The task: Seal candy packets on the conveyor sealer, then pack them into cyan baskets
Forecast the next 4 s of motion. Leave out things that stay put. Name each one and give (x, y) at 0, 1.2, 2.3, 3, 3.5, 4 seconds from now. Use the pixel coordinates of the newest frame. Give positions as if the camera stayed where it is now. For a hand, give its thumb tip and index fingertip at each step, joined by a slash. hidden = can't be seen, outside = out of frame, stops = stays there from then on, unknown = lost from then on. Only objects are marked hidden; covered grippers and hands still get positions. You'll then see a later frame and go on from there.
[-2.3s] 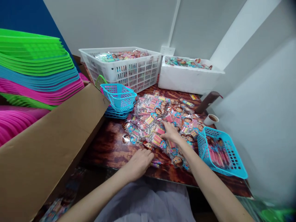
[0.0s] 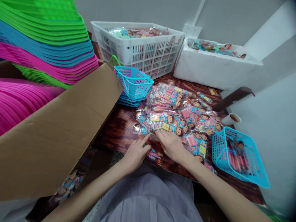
stack of doll-print candy packets: (154, 156) (153, 155) (159, 162) stops
left hand: (145, 152)/(149, 151) (145, 153)/(148, 151) (149, 156)/(154, 154) (147, 158)/(154, 156) stops

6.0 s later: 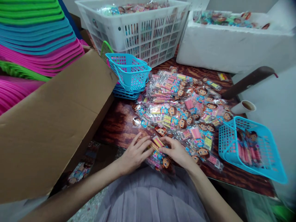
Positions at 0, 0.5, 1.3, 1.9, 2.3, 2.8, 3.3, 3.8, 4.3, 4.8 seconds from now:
stack of doll-print candy packets: (160, 159) (158, 157) (157, 147) (156, 144) (160, 151) (161, 157) (160, 158) (164, 158) (163, 158) (161, 149)
pink doll-print candy packet: hidden (198, 136) (198, 136) (198, 136) (198, 136) (194, 143) hidden hidden hidden hidden
left hand: (147, 153)/(155, 148) (147, 152)/(159, 144) (152, 158)/(155, 131) (155, 159)/(160, 132) (151, 147)/(159, 143) (151, 150)/(160, 145) (152, 151)/(160, 148) (150, 153)/(163, 148) (150, 154)/(160, 150) (149, 149)/(158, 144)
right hand: (158, 148)/(156, 142) (162, 145)/(156, 144) (168, 156)/(163, 137) (159, 152)/(159, 140) (184, 143)/(181, 135) (190, 141)/(189, 139) unknown

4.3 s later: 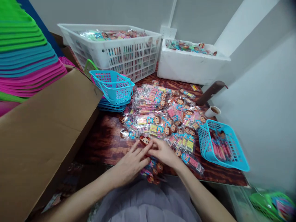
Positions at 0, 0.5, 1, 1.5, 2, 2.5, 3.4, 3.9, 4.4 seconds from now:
stack of doll-print candy packets: (152, 168) (150, 159) (152, 161) (150, 160) (153, 164) stops
left hand: (140, 166)/(149, 160) (138, 161)/(146, 155) (143, 163)/(152, 150) (143, 166)/(149, 156) (143, 166)/(151, 158) (142, 166)/(153, 155) stops

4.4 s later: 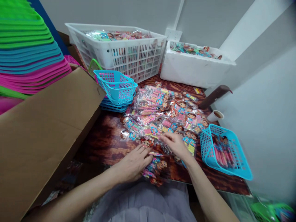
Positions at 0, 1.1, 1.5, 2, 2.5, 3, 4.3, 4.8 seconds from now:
left hand: (142, 171)/(154, 157) (144, 168)/(154, 150) (143, 169)/(154, 154) (144, 170)/(154, 155) (143, 171)/(154, 155) (144, 169)/(155, 154) stops
right hand: (159, 139)/(158, 143) (167, 153)/(158, 151) (180, 144)/(176, 140) (153, 156)/(149, 156) (162, 131)/(162, 128) (162, 141)/(162, 143) (164, 133)/(161, 130) (153, 147)/(148, 147)

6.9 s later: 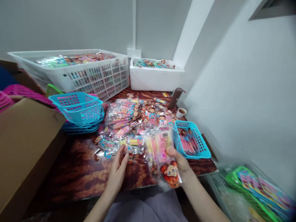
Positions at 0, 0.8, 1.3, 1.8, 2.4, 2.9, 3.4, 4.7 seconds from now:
stack of doll-print candy packets: (162, 158) (194, 137) (193, 139) (196, 140) (191, 138) (190, 137) (187, 137) (192, 134)
right hand: (168, 150)/(157, 144) (192, 132)/(192, 125) (200, 134)/(198, 126) (201, 135)/(199, 128) (196, 136)/(198, 128) (197, 133)/(195, 134) (188, 134)/(188, 132) (194, 144)/(194, 136)

